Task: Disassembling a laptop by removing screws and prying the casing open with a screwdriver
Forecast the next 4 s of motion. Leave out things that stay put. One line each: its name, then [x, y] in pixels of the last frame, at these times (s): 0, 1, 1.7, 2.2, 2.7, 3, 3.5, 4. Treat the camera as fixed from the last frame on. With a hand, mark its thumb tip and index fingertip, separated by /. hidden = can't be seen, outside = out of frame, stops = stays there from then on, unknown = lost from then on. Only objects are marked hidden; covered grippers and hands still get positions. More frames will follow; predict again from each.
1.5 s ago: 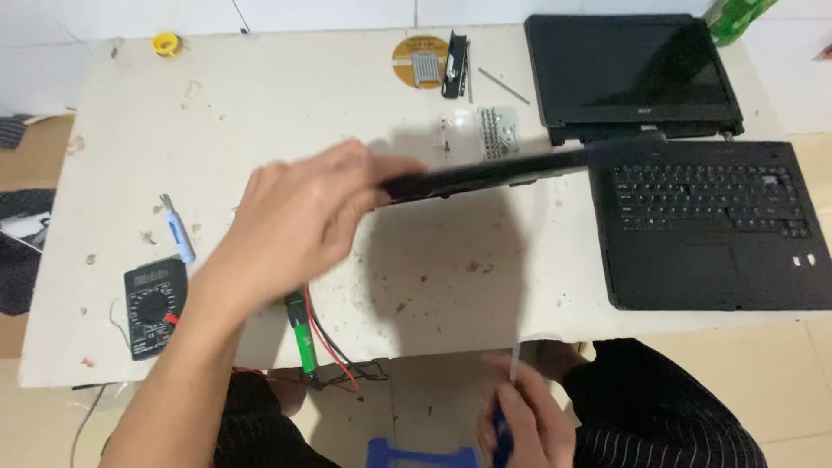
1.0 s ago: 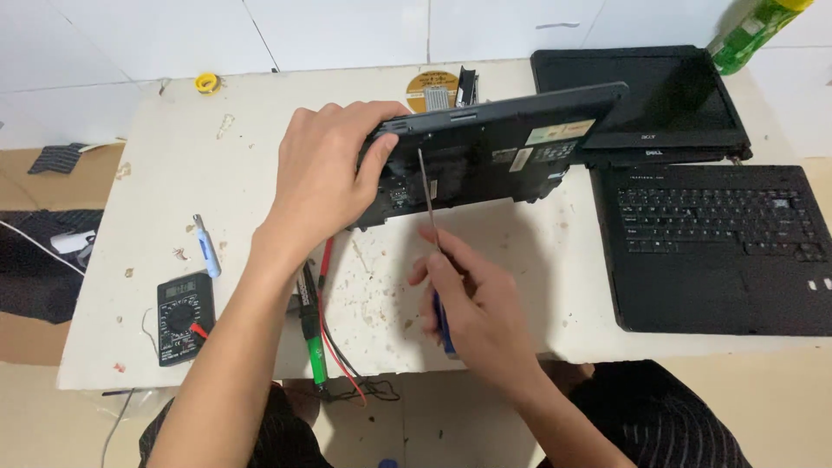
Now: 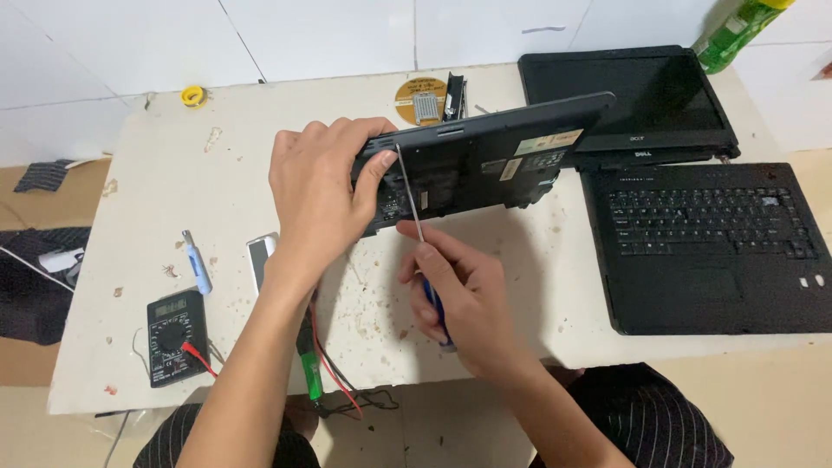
grey laptop base with keyboard: [465, 165] [464, 173] [467, 180] [475, 183] stops
blue-handled screwdriver: [424, 250] [432, 250] [419, 267] [435, 269] stops
left hand: [385, 147]/[391, 134] [389, 151]/[392, 133] [394, 142]/[390, 168] [408, 154]/[394, 153] [409, 158]/[393, 152] [411, 157]/[389, 155] [411, 161]/[389, 160] [406, 165]/[393, 159]
right hand: [422, 250]/[398, 227] [422, 240]/[406, 236] [441, 290]/[392, 281] [443, 273]/[413, 290] [432, 268]/[421, 287] [438, 275]/[411, 284] [428, 276]/[429, 290] [421, 274]/[424, 286]

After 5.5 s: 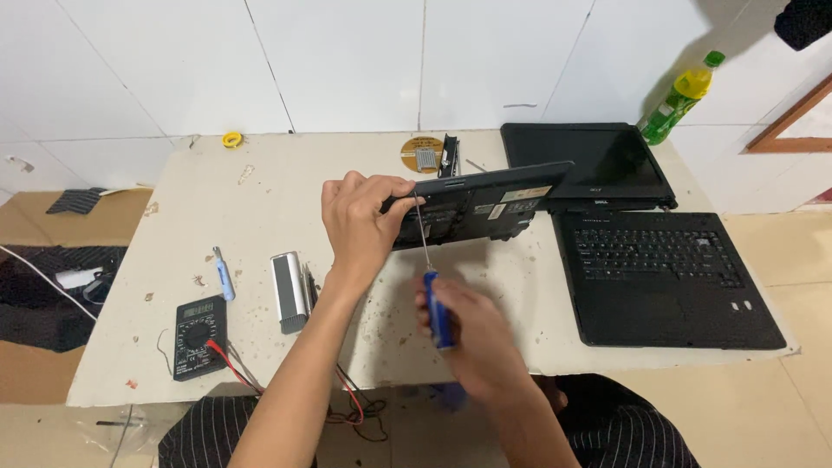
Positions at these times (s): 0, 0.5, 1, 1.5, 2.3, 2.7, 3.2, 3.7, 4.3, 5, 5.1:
blue-handled screwdriver: [429, 272] [430, 278] [429, 278] [430, 277] [441, 275] [450, 269] [442, 270] [444, 270] [445, 271] [443, 284] [438, 286]
right hand: [437, 286]/[416, 286] [440, 285]/[415, 286] [436, 282]/[411, 278] [433, 272]/[414, 271] [443, 282]/[436, 268] [447, 277]/[449, 248] [441, 288]/[445, 259] [443, 278]/[446, 257] [431, 278]/[435, 269] [443, 269]/[422, 267] [438, 277]/[413, 283]

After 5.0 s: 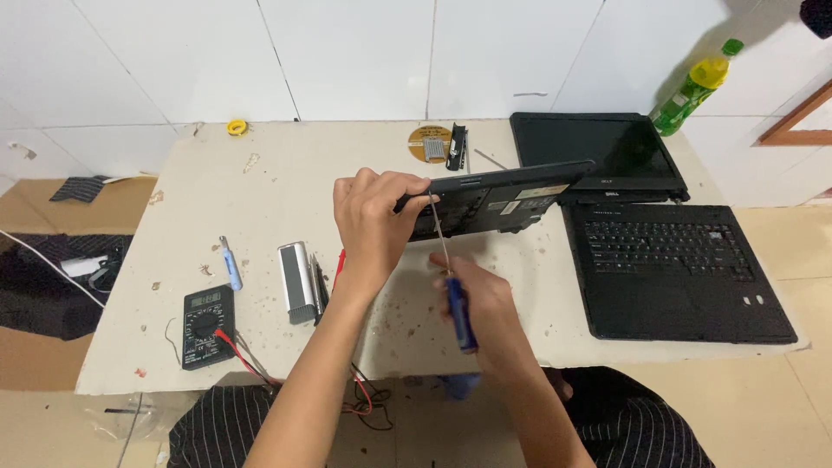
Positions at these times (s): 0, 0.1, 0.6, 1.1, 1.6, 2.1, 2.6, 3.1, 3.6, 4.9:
grey laptop base with keyboard: [484, 202] [482, 201] [480, 201] [482, 201] [482, 202] [485, 204] [485, 201] [488, 205] [469, 284] [469, 287]
blue-handled screwdriver: [451, 276] [446, 278] [447, 276] [452, 273] [450, 275] [452, 262] [454, 266] [477, 261] [596, 273] [503, 257]
left hand: [432, 198]/[424, 187] [431, 197]/[423, 186] [431, 198]/[421, 187] [433, 197]/[425, 186] [436, 196]/[426, 187] [433, 201]/[427, 192] [437, 196]/[426, 187] [438, 205]/[430, 198] [447, 326]/[452, 325] [474, 212]/[479, 213]
right hand: [452, 260]/[430, 258] [446, 268]/[420, 274] [444, 279]/[436, 259] [456, 280]/[448, 262] [457, 272]/[430, 271] [449, 274]/[451, 253] [442, 274]/[454, 252] [466, 277]/[471, 252] [576, 279]/[576, 258] [506, 269]/[500, 256]

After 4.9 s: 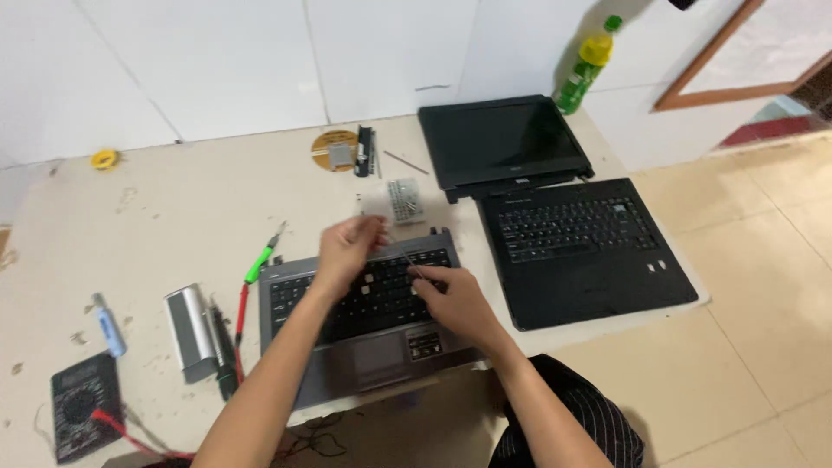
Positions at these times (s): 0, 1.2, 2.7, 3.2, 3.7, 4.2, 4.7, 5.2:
blue-handled screwdriver: [413, 268] [331, 358] [336, 360] [333, 357] stops
left hand: [382, 222]/[388, 221] [334, 351]/[343, 375] [339, 359]/[350, 383] [336, 358]/[347, 383] stops
right hand: [417, 280]/[411, 266] outside outside outside outside outside outside outside

